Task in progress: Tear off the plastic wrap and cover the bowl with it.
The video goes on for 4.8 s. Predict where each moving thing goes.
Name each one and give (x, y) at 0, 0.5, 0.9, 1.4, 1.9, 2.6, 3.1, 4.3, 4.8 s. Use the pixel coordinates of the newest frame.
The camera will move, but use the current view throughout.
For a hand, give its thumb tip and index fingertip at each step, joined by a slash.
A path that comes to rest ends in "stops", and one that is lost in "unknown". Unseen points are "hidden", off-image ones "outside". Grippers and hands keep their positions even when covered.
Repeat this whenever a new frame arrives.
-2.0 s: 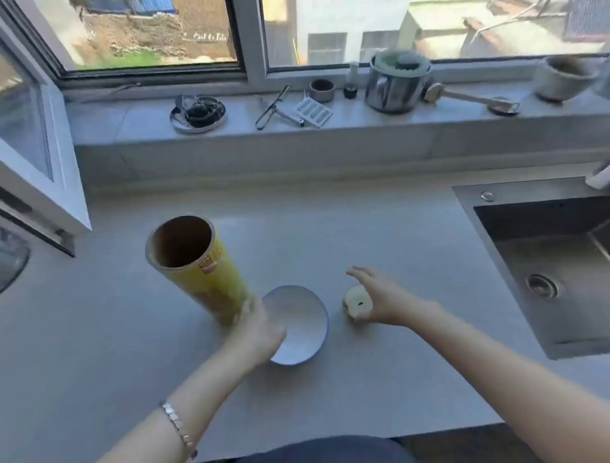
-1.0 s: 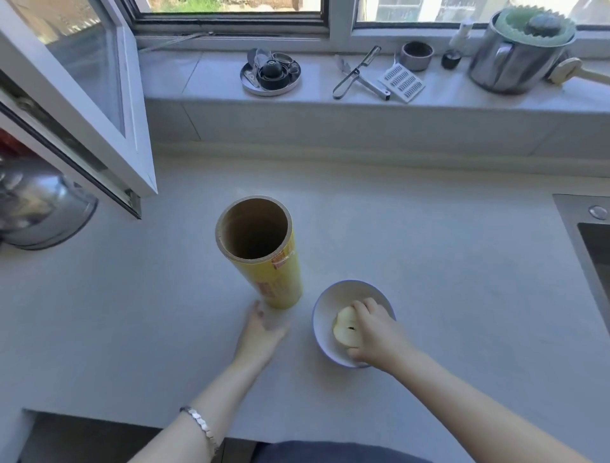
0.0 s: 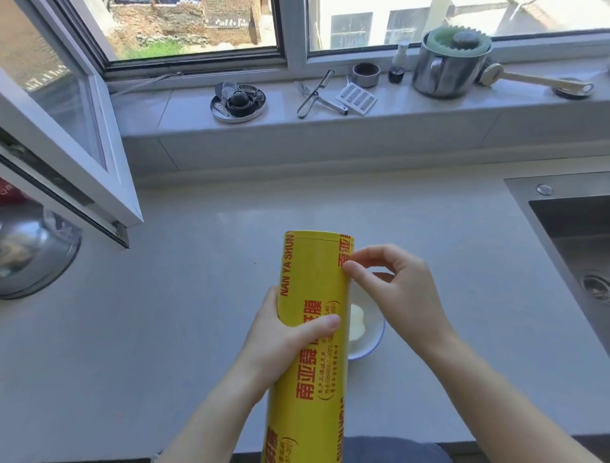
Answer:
yellow plastic wrap roll: (311, 348) (314, 359) (304, 361) (317, 359) (315, 358) (318, 374) (306, 378) (330, 299) (343, 283)
clear plastic wrap sheet: hidden hidden hidden (356, 271) (359, 280) (354, 322) (335, 327) (369, 280) (388, 316)
left hand: (339, 323)/(313, 286) (345, 325)/(314, 292) (329, 319)/(301, 298) (327, 329)/(329, 318) (341, 311)/(318, 304) (343, 326)/(319, 327) (322, 326)/(303, 333) (344, 275)/(320, 266) (376, 281)/(332, 227)
right hand: (342, 262)/(346, 257) (348, 279)/(349, 276) (353, 280)/(343, 273) (368, 269)/(362, 280) (351, 295)/(360, 312) (337, 370)/(349, 351) (330, 386)/(346, 375) (377, 300)/(393, 325) (415, 306)/(424, 335)

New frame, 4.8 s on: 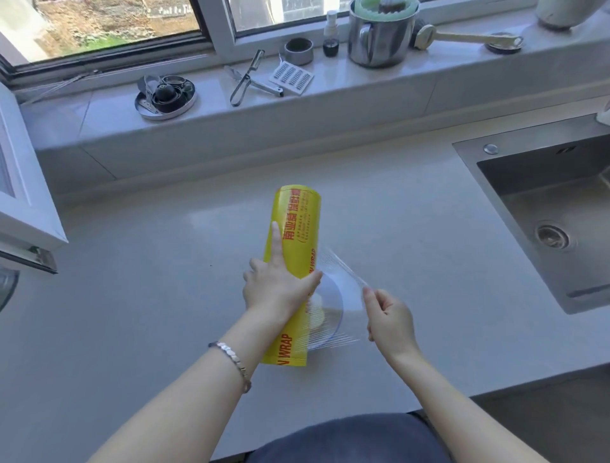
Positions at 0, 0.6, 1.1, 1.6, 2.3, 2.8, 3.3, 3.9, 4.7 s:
white bowl with blue rim: (317, 309) (317, 309) (317, 309) (317, 309) (317, 309) (317, 309) (292, 316) (289, 319) (328, 324)
yellow plastic wrap roll: (290, 275) (300, 281) (294, 287) (274, 302) (281, 304) (279, 306) (245, 319) (239, 325) (236, 356)
clear plastic wrap sheet: (339, 301) (324, 323) (316, 324) (303, 324) (307, 323) (306, 326) (297, 316) (295, 315) (320, 325)
left hand: (322, 268)/(272, 219) (329, 280)/(292, 228) (320, 275)/(286, 254) (297, 291)/(262, 265) (305, 293)/(269, 265) (304, 289)/(264, 270) (268, 298)/(217, 285) (261, 305)/(220, 299) (259, 328)/(201, 309)
right hand: (366, 287)/(374, 314) (332, 330)/(323, 342) (326, 288)/(317, 301) (319, 294)/(312, 292) (335, 278)/(334, 275) (324, 292)/(307, 287) (325, 290)/(317, 297) (325, 290)/(317, 293) (358, 292)/(349, 291)

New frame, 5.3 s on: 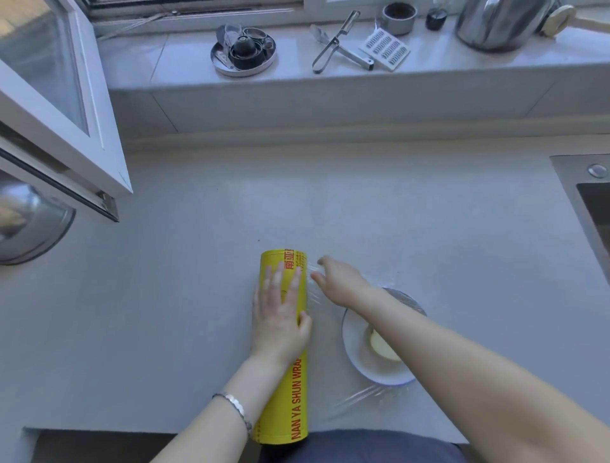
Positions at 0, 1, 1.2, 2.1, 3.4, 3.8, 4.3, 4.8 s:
clear plastic wrap sheet: (360, 336) (359, 328) (357, 322) (355, 330) (355, 337) (358, 341) (362, 339) (363, 339)
left hand: (303, 308)/(294, 266) (311, 264)/(308, 277) (315, 261)/(311, 275) (312, 258)/(300, 260) (297, 284)/(264, 275) stops
right hand: (313, 270)/(321, 263) (322, 264)/(325, 280) (318, 259)/(321, 277) (326, 280)/(332, 287) (316, 297)/(312, 288) (305, 315)/(307, 320) (315, 313)/(321, 322) (316, 331)/(307, 340)

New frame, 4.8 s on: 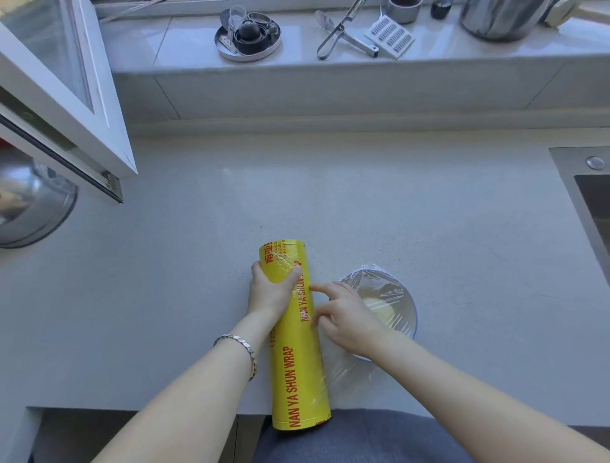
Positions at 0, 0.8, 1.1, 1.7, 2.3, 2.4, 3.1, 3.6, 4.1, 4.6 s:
yellow plastic wrap roll: (293, 333) (293, 333) (293, 332) (293, 332) (294, 331) (294, 332) (265, 309) stops
clear plastic wrap sheet: (364, 320) (367, 317) (367, 318) (366, 318) (367, 318) (367, 318) (371, 315) (363, 311) (366, 308) (368, 302)
left hand: (298, 266)/(267, 260) (298, 266)/(266, 259) (298, 266)/(268, 260) (298, 266)/(269, 259) (300, 267)/(267, 260) (299, 266)/(265, 260) (281, 292)/(235, 285) (284, 289)/(234, 281) (280, 290)/(236, 283) (274, 288)/(232, 280)
right hand: (318, 312)/(309, 321) (320, 330)/(316, 317) (310, 343)/(316, 343) (323, 342)/(325, 344) (313, 370)/(323, 382) (318, 364)/(325, 377) (305, 355)/(310, 353) (303, 336)/(313, 351) (318, 350)/(322, 354) (326, 347)/(321, 338)

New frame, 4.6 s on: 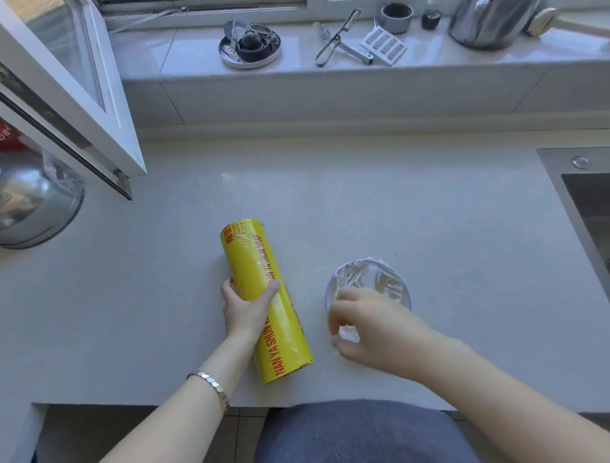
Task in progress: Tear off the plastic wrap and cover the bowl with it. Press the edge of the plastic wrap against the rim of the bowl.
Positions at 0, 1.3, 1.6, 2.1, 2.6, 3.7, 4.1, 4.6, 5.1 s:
white bowl with blue rim: (368, 294) (368, 294) (368, 294) (371, 306) (375, 324) (361, 317) (357, 316) (351, 321) (352, 320)
yellow plastic wrap roll: (265, 300) (243, 204) (242, 198) (242, 203) stops
clear plastic wrap sheet: (367, 291) (366, 304) (364, 305) (363, 310) (369, 321) (356, 312) (354, 307) (352, 318) (358, 316)
left hand: (277, 281)/(236, 276) (284, 221)/(230, 211) (283, 222)/(229, 208) (274, 265)/(236, 264) (334, 285)/(336, 290) (305, 275)/(310, 282) (293, 278)/(300, 281) (290, 295)/(296, 291) (378, 360)/(346, 265)
right hand: (328, 331)/(323, 324) (371, 234)/(361, 233) (398, 279)/(394, 274) (401, 288)/(390, 283) (384, 291)/(379, 274) (367, 256)/(371, 262) (379, 247)/(380, 256) (377, 261)/(373, 280) (385, 275)/(391, 286)

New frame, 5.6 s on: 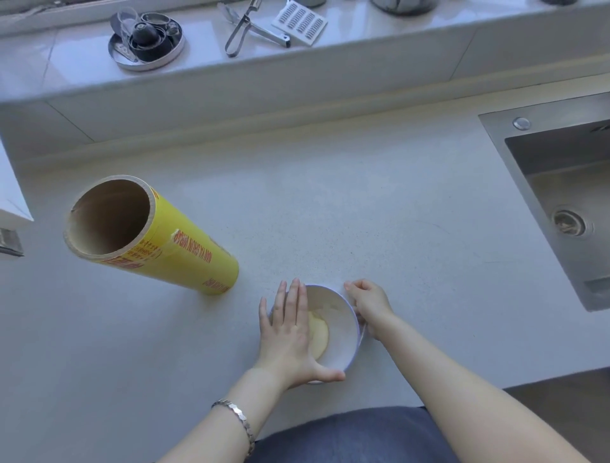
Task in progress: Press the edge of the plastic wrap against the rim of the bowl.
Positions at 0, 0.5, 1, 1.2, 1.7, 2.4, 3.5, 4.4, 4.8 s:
white bowl with blue rim: (313, 333) (304, 325) (305, 321) (307, 321) (294, 320) (296, 308) (298, 287) (305, 281) (294, 285)
clear plastic wrap sheet: (318, 330) (310, 323) (319, 313) (315, 315) (298, 318) (301, 306) (300, 289) (308, 281) (295, 284)
left hand: (346, 368)/(295, 276) (347, 362)/(303, 268) (339, 358)/(308, 267) (341, 357)/(306, 267) (337, 330)/(267, 273) (324, 355)/(314, 264) (307, 351)/(320, 256) (325, 326)/(318, 235) (340, 305)/(278, 241)
right hand: (346, 283)/(351, 293) (342, 295)/(342, 304) (371, 275)/(370, 283) (357, 276)/(356, 285) (338, 296)/(325, 314) (347, 264)/(343, 270) (333, 265)/(325, 272) (341, 254)/(360, 271) (348, 262)/(337, 282)

